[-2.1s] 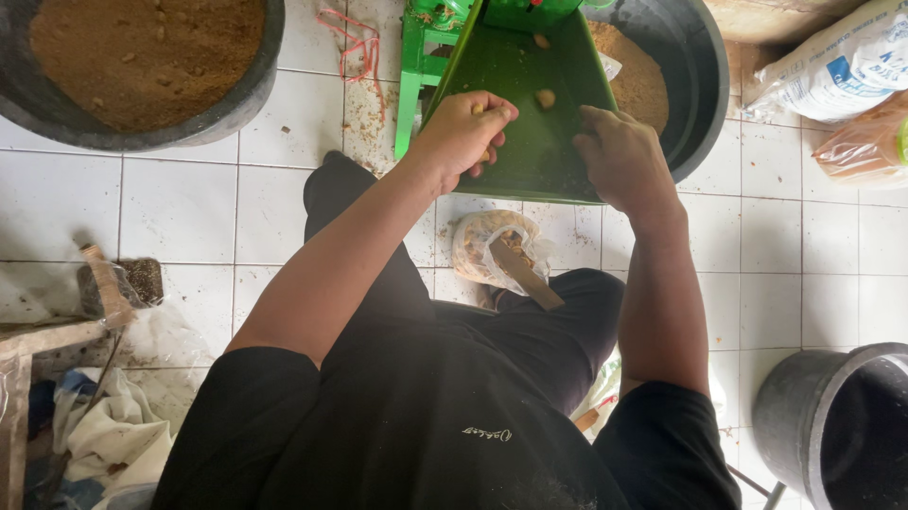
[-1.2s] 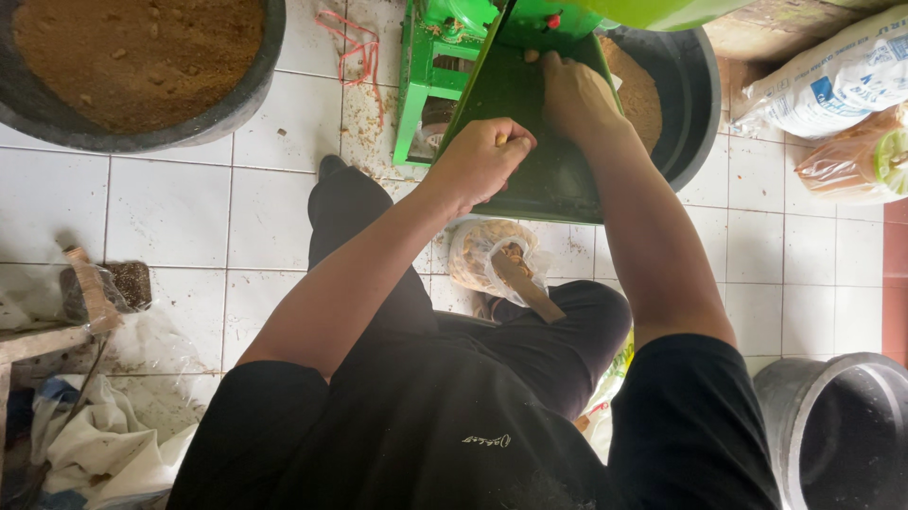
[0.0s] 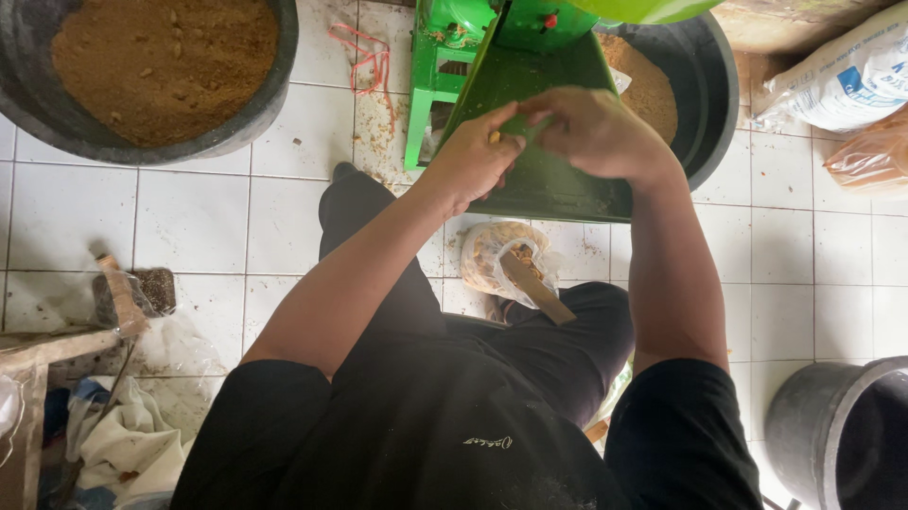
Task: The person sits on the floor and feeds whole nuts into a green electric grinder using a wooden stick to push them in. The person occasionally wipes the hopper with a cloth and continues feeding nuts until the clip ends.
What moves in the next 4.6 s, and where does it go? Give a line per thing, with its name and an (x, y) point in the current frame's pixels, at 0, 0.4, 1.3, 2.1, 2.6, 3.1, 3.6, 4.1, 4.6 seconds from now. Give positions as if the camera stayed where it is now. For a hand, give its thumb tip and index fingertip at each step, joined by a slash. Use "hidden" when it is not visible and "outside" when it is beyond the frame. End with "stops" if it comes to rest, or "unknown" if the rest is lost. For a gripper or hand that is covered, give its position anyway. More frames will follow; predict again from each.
flat wooden stick: (538, 289) (538, 289) (538, 289) (538, 289) (538, 289) (540, 293) (542, 297) (625, 310) (714, 333)
handful of nuts: (494, 137) (496, 146) (486, 136) (485, 166) (483, 164) (489, 140) (494, 138) (499, 136) (504, 134)
light brown nut: hidden hidden hidden (503, 134) (549, 114) (536, 59) (536, 59) hidden hidden
left hand: (520, 146)/(512, 106) (528, 150)/(505, 109) (520, 120)/(504, 156) (500, 81)/(512, 146) (505, 115)/(503, 139) (500, 148)/(505, 147) (508, 104)/(508, 93) (510, 89)/(504, 93) (513, 146)/(501, 127)
right hand: (539, 126)/(532, 103) (542, 159)/(549, 138) (549, 114)/(550, 55) (518, 156)/(522, 129) (572, 138)/(592, 120) (563, 320)/(571, 298) (544, 327)/(552, 299) (683, 342)/(680, 332) (850, 448)/(843, 422)

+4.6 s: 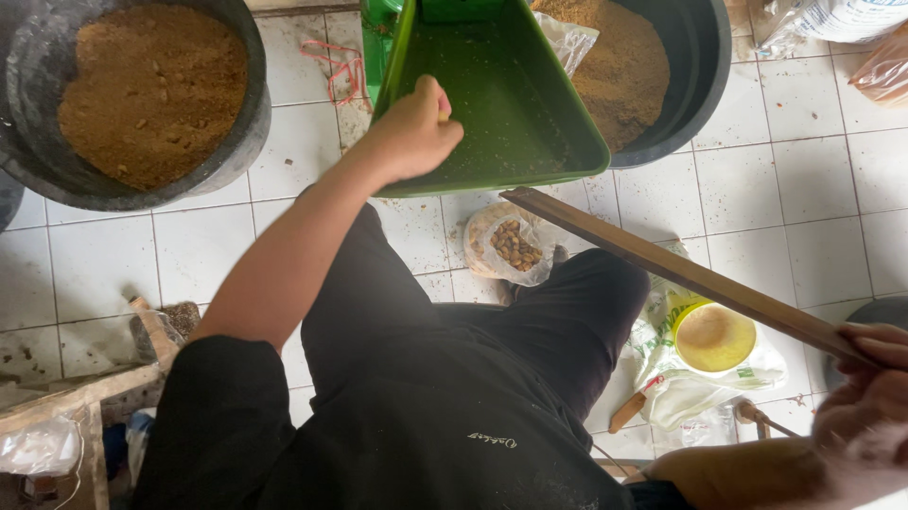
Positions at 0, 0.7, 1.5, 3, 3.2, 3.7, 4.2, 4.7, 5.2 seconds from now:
flat wooden stick: (695, 278) (526, 113) (501, 123) (649, 233) (592, 238) (712, 228) (718, 178) (652, 183) (540, 131)
left hand: (454, 125)/(439, 109) (449, 146)/(441, 131) (449, 140)/(435, 122) (464, 131)/(450, 126) (464, 128)/(450, 132) (463, 126)/(450, 130) (466, 130)/(451, 126) (456, 127)/(451, 119) (465, 130)/(451, 119)
right hand: (864, 379)/(853, 352) (561, 192)/(562, 167) (545, 204)/(552, 185) (747, 252)/(756, 252) (649, 215)/(644, 228) (791, 279)/(791, 281) (793, 226)/(768, 201) (684, 219)/(680, 208) (536, 153)/(552, 148)

